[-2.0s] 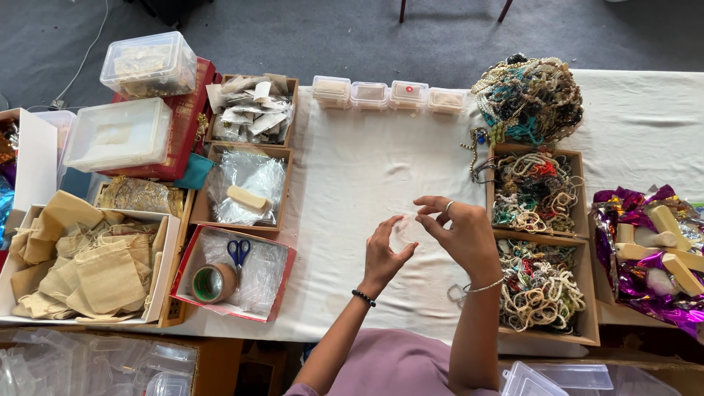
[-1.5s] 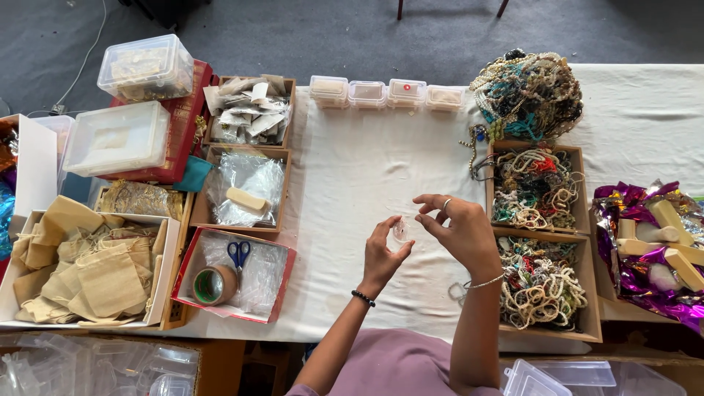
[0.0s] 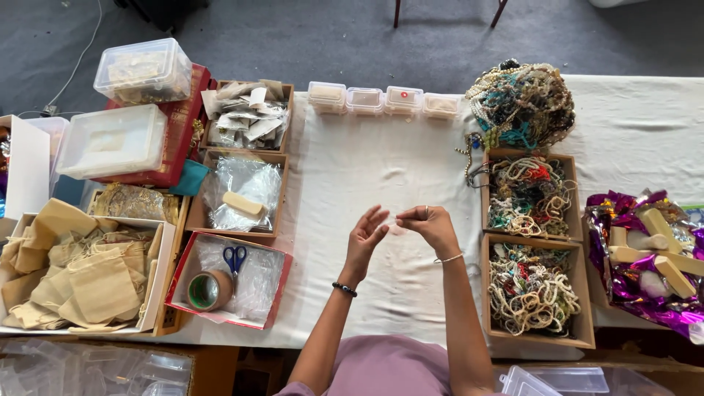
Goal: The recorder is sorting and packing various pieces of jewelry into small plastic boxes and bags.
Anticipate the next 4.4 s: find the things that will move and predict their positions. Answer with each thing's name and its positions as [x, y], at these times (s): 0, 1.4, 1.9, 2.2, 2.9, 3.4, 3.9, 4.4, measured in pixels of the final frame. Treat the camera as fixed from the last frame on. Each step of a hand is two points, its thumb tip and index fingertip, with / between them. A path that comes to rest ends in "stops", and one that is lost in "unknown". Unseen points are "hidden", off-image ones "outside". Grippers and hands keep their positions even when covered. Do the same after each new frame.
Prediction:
small clear plastic jewelry bag: [393, 227] [388, 228] [380, 231] [377, 245] [401, 235] [400, 237] [397, 231] [391, 229]
beige drawstring pouch: hidden hidden hidden hidden [118, 283] [200, 220] [368, 223] [368, 221]
left hand: [386, 227]/[378, 204] [375, 223]/[387, 217] [372, 230]/[375, 212] [368, 242]/[371, 224] [153, 250]/[141, 254] [207, 251]/[199, 240] [393, 241]/[384, 229] [378, 228]/[376, 228]
right hand: [400, 221]/[400, 216] [403, 219]/[395, 218] [391, 235]/[383, 222] [384, 244]/[374, 231] [407, 231]/[406, 227] [406, 234]/[403, 229] [407, 231]/[405, 227] [398, 226]/[396, 221]

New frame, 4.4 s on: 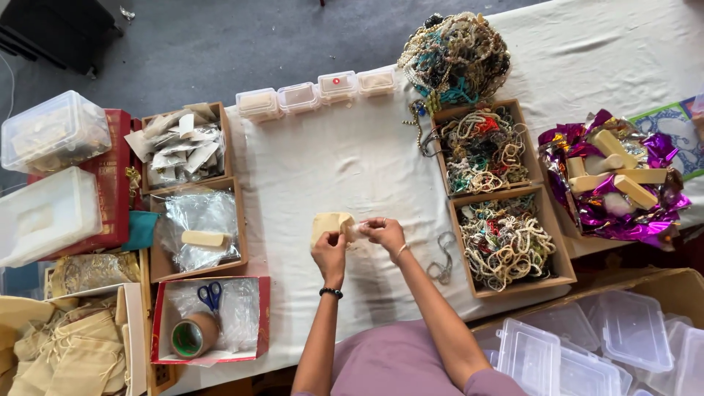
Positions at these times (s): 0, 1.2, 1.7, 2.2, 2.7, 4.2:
beige drawstring pouch: [331, 229] [323, 237] [339, 237] [368, 228] [356, 228] [378, 261]
left hand: [342, 234]/[340, 234] [346, 237]/[343, 233] [329, 234]/[328, 230] [319, 234]/[319, 222] [341, 263]/[336, 248] [355, 259]/[385, 254]
right hand: [362, 227]/[361, 221] [352, 231]/[351, 225] [372, 233]/[336, 215] [368, 216]/[370, 211] [395, 241]/[378, 240] [387, 248]/[379, 246]

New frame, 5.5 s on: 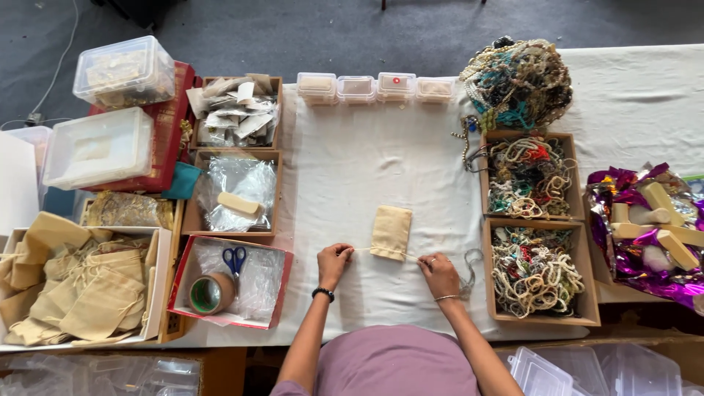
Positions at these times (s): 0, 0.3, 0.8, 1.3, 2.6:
left hand: [351, 248]/[351, 247] [374, 238]/[375, 234] [388, 247]/[390, 236] [387, 248]/[403, 231] [390, 254]/[388, 245]
right hand: [418, 262]/[421, 260] [415, 250]/[412, 245] [394, 249]/[396, 244] [399, 245]/[403, 238] [407, 247]/[404, 243]

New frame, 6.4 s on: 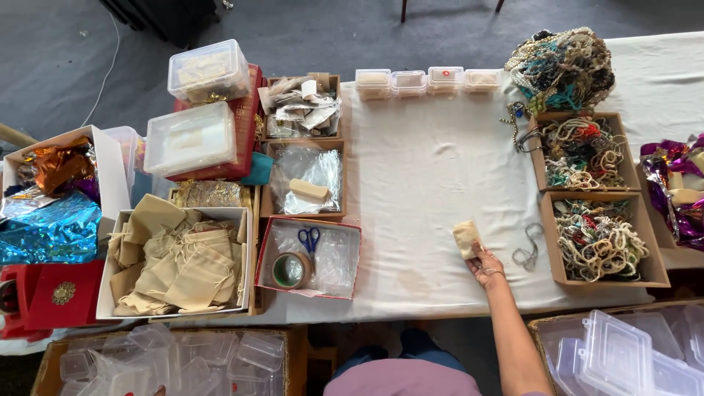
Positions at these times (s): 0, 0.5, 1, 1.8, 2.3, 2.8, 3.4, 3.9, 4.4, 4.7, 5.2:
beige drawstring pouch: [466, 239] [459, 237] [453, 237] [448, 247] [450, 251] [453, 262] [434, 240] [416, 216] [414, 205] stops
small clear hinged plastic box: hidden hidden [167, 334] [429, 214] [426, 218] [424, 223] [422, 217] [418, 204] [415, 199] [417, 199] [414, 204]
right hand: [475, 241]/[474, 241] [467, 240]/[467, 241] [462, 239]/[461, 241] [457, 255]/[456, 243] [461, 257]/[459, 248] [464, 266]/[463, 260] [446, 238]/[441, 231] [426, 211]/[427, 203] [425, 204]/[429, 194] [426, 208]/[429, 196] [430, 197]/[410, 170]

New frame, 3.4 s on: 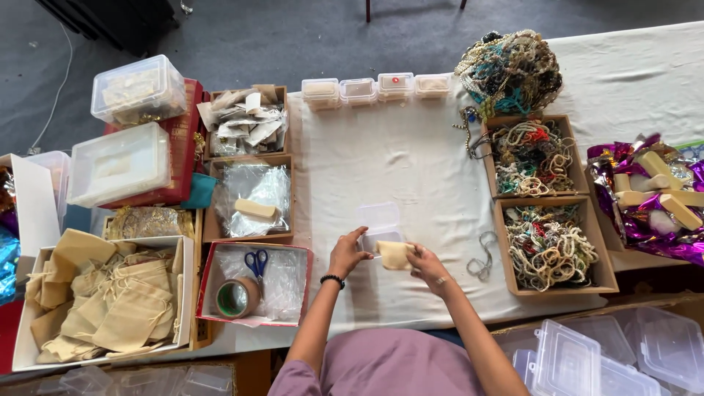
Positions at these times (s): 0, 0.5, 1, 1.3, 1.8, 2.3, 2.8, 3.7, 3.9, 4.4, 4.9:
beige drawstring pouch: [395, 255] [379, 230] [373, 221] [373, 221] [372, 224] hidden hidden hidden hidden hidden hidden
small clear hinged plastic box: [382, 233] [377, 221] [375, 214] [377, 214] [374, 220] [378, 227] [375, 224] [375, 222] [377, 223] [373, 222] [368, 74]
left hand: [372, 259]/[366, 227] [372, 249]/[364, 217] [371, 247]/[372, 230] [375, 248]/[379, 227] [375, 251]/[381, 229] [379, 257]/[379, 235] [364, 264]/[366, 252] [363, 239]/[366, 221] [360, 239]/[365, 221] [361, 249]/[353, 227] [365, 252]/[361, 231]
right hand: [406, 253]/[402, 245] [388, 225]/[389, 216] [384, 219]/[389, 208] [387, 223]/[389, 210] [390, 212]/[368, 186] [391, 235]/[381, 218] [391, 228]/[378, 215] [389, 227]/[378, 216] [389, 227]/[378, 216] [391, 223]/[379, 211] [382, 84]/[375, 74]

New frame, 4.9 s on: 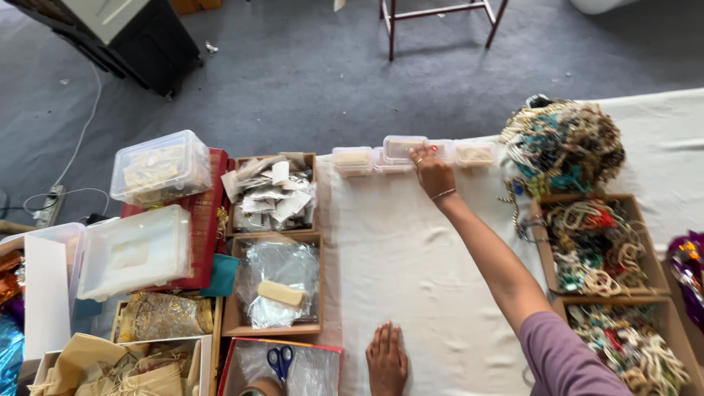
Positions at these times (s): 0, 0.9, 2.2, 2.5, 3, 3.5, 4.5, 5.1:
small clear hinged plastic box: [404, 148] [384, 156] stops
thin pale bead necklace: hidden hidden [546, 265] [492, 297] [427, 312] [426, 317] [430, 322] [422, 341]
left hand: [399, 350]/[394, 325] [389, 345]/[387, 322] [390, 338]/[388, 325] [440, 315]/[430, 286] [383, 320]/[389, 314] [379, 311]/[388, 313] [415, 317]/[419, 310] [407, 314]/[421, 313]
right hand: [420, 160]/[412, 150] [461, 297]/[452, 282] [548, 258]/[551, 244] [490, 290]/[480, 266] [468, 304]/[464, 287] [452, 320]/[448, 302] [435, 309]/[422, 303] [423, 343]/[420, 334]

